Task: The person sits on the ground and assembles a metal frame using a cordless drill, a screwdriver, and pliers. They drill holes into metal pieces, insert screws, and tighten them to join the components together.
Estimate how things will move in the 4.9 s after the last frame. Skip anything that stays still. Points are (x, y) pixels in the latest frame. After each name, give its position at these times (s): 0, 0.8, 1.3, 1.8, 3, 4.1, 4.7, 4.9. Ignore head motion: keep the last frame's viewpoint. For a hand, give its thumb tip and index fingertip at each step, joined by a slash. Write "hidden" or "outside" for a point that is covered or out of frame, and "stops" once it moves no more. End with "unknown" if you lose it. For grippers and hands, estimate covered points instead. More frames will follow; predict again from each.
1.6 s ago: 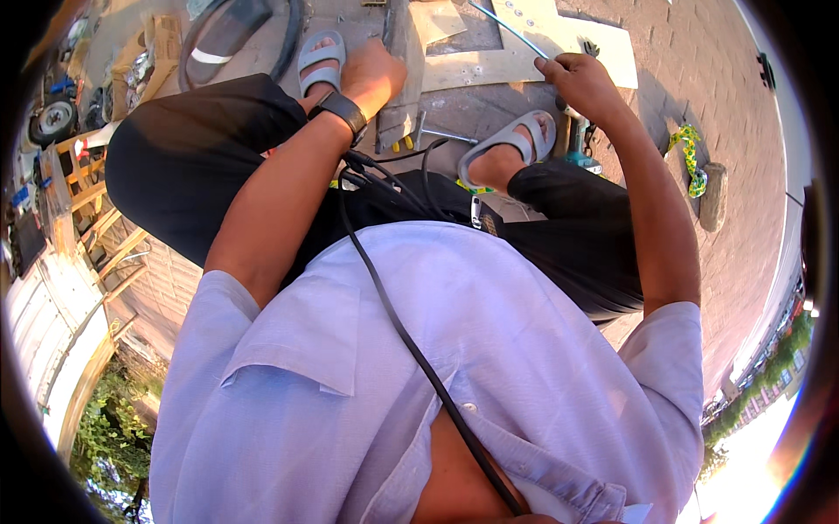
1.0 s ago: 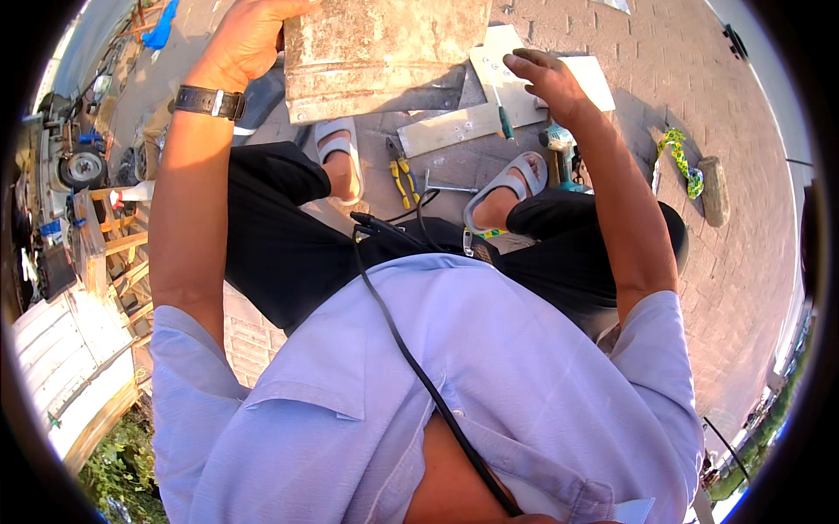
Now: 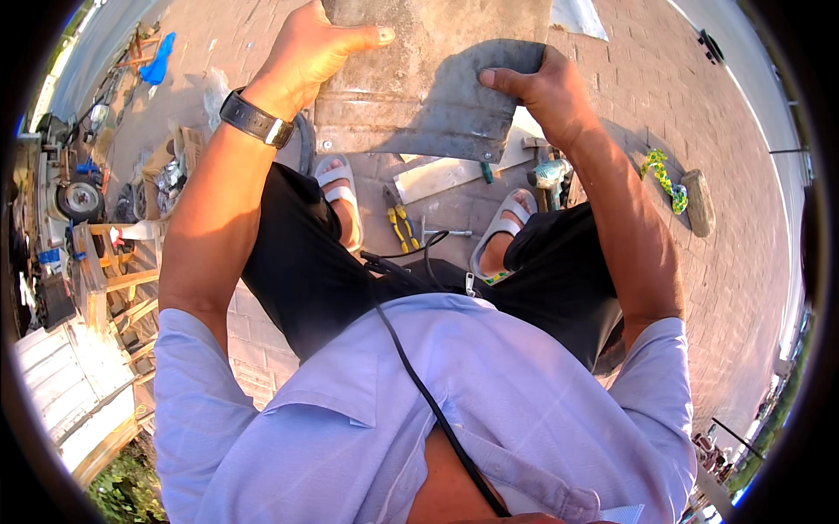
metal-framed cream panel: (426, 63) (421, 40) (421, 14) (441, 20) (430, 43) (431, 10) (438, 5) (448, 25)
left hand: (385, 35)/(386, 15) (370, 22)/(367, 6) (348, 15)/outside (382, 36)/(380, 14) (409, 68)/(428, 39) outside (426, 62)/(427, 9) (424, 88)/(438, 30)
right hand: (487, 76)/(499, 63) (475, 76)/(503, 51) (484, 51)/(497, 27) (486, 53)/(500, 37) (486, 21)/(443, 31) (474, 64)/(450, 68) outside/(459, 7) outside/(442, 9)

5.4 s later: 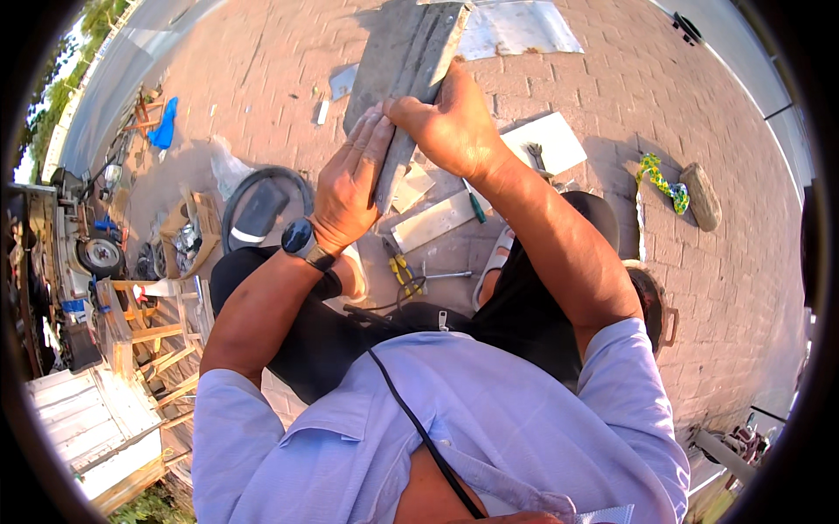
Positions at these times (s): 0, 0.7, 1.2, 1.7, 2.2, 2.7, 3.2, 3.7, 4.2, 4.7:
metal-framed cream panel: (404, 72) (395, 98) (391, 186) (404, 194) (409, 192) (411, 198) (410, 195) (421, 180) (427, 180) (433, 181)
T-shaped socket wrench: (442, 275) (442, 275) (442, 275) (442, 275) (442, 275) (442, 275) (440, 283) (441, 183) (402, 191) (407, 176)
left hand: (391, 168)/(389, 118) (389, 164)/(379, 107) (376, 181)/(374, 164) (389, 194)/(378, 192) (398, 207)/(388, 197) (402, 190)/(396, 183) (399, 192)/(395, 188) (409, 195)/(403, 184) (414, 200)/(407, 189) (422, 205)/(413, 194)
right hand: (395, 107)/(401, 74) (417, 131)/(411, 109) (430, 187)/(409, 172) (483, 202)/(487, 190) (528, 220)/(545, 207) (476, 244)/(474, 238) (460, 283)/(461, 280) (470, 206)/(472, 212) (437, 200)/(438, 207) (441, 194)/(440, 199)

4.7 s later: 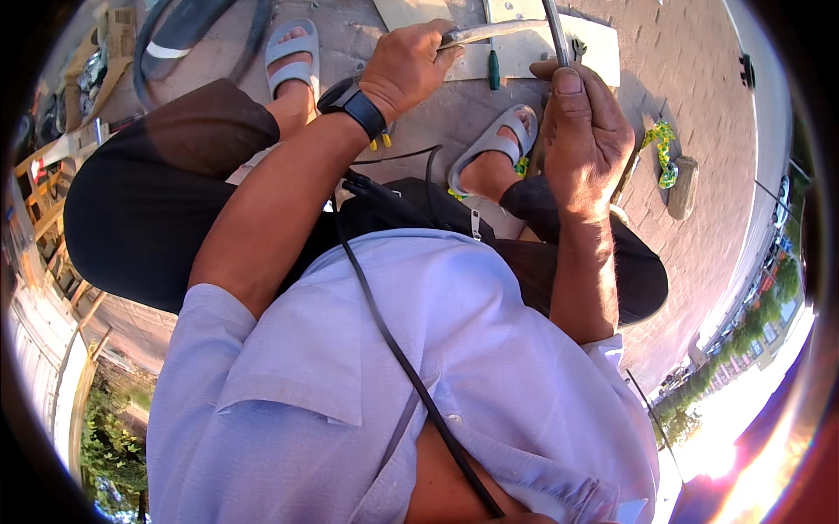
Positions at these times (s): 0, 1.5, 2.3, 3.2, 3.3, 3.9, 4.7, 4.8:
metal-framed cream panel: (492, 29) (498, 31) (491, 68) (496, 66) (499, 67) (491, 23) stops
T-shaped socket wrench: (556, 29) (505, 69) (568, 110) (537, 115) (562, 115) (465, 115) (428, 117) (427, 122)
left hand: (460, 51)/(452, 31) (465, 53)/(456, 33) (476, 101)/(495, 79) (478, 100)/(494, 74) (481, 99)/(497, 74) (477, 34)/outside (463, 21)/outside (458, 19)/outside
right hand: (558, 75)/(537, 73) (523, 109)/(503, 111) (567, 153)/(551, 145) (555, 158)/(543, 145) (562, 156)/(551, 144) (470, 139)/(467, 146) (437, 149)/(439, 145) (438, 153)/(441, 147)

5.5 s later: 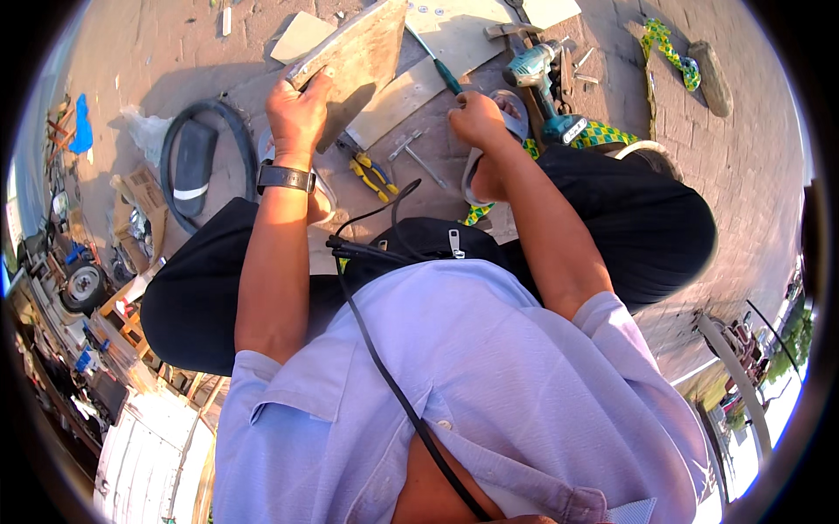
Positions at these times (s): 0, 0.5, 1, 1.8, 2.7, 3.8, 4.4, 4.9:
metal-framed cream panel: (357, 63) (384, 59) (359, 64) (278, 64) (230, 76) (160, 40) (310, 14) (290, 57)
left hand: (328, 71)/(318, 63) (346, 79)/(339, 68) (314, 91)/(307, 62) (219, 123)/(244, 90) (63, 159)/(118, 79) (90, 124)/(107, 84) (93, 80)/(126, 34) (135, 85)/(152, 57)
right hand: (456, 111)/(459, 100) (453, 110)/(453, 100) (422, 41)/(400, 56) (425, 36)/(384, 18) (457, 8)/outside (424, 56)/outside (475, 27)/outside (407, 11)/(368, 19)

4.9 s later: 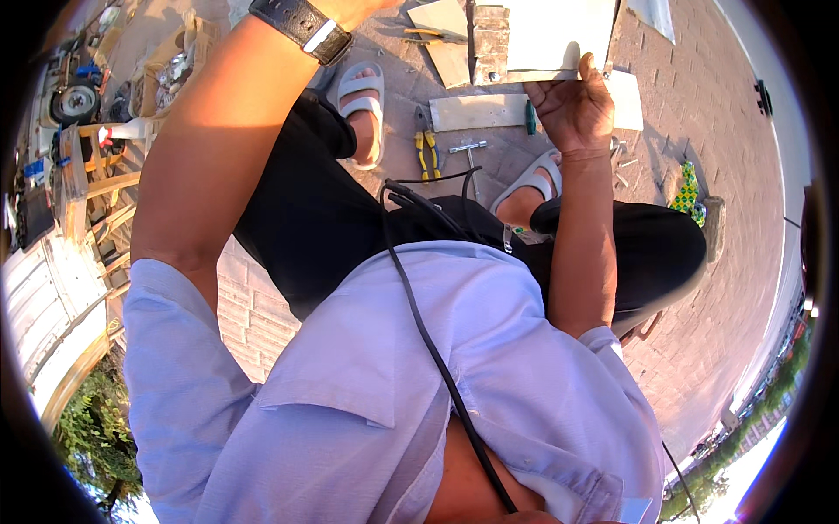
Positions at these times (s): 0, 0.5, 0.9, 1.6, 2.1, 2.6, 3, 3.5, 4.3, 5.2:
metal-framed cream panel: (548, 26) (487, 43) (479, 84) (463, 88) (476, 89) (488, 98) (496, 95) stops
green-handled screwdriver: (530, 111) (530, 111) (530, 111) (530, 111) (563, 104) (570, 98) stops
teal cordless drill: (599, 159) (599, 159) (599, 159) (599, 159) (599, 159) (599, 159) (599, 159) (599, 159) (600, 165) (621, 147)
left hand: outside (440, 4)/(437, 2) (438, 64)/(435, 65) (409, 87)/(412, 87) (429, 83)/(433, 84) (449, 94)/(443, 99) (443, 53)/(427, 62) outside (409, 15)/(386, 8) outside
right hand: (597, 61)/(562, 45) (510, 129)/(520, 110) (555, 188)/(560, 165) (547, 150)/(554, 143) (546, 127)/(551, 135) (563, 123)/(575, 125) (648, 136)/(657, 137) (630, 163)/(636, 151) (588, 191)/(596, 184) (604, 156)/(606, 161)

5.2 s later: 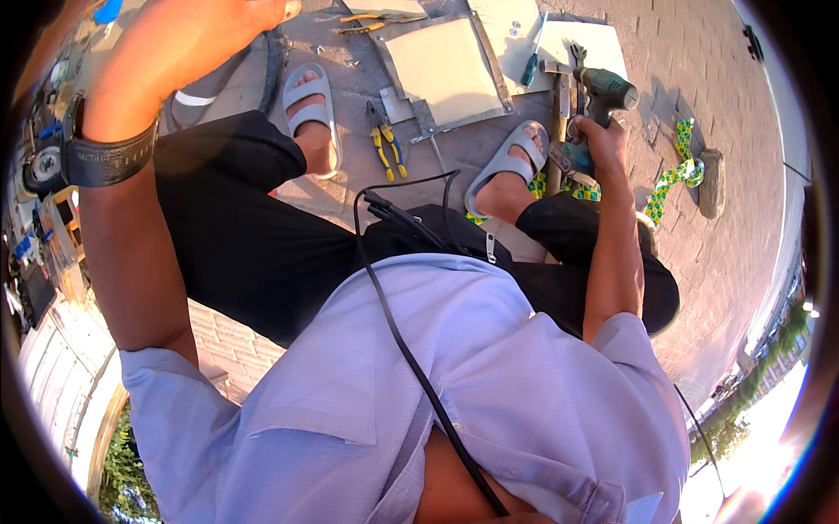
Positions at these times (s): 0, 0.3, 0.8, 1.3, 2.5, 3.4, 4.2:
teal cordless drill: (598, 107) (533, 108) (419, 145) (427, 160) (410, 187) (448, 154) (438, 154)
left hand: (302, 8)/outside (367, 44)/outside (325, 79)/(347, 61) (386, 112)/(390, 111) (404, 166)/(402, 163) (403, 180)/(395, 176) (428, 189)/(402, 186)
right hand: (580, 120)/(582, 124) (503, 173)/(504, 129) (440, 183)/(436, 144) (389, 188)/(391, 149) (410, 196)/(416, 186) (418, 194)/(425, 186) (424, 197)/(434, 180)

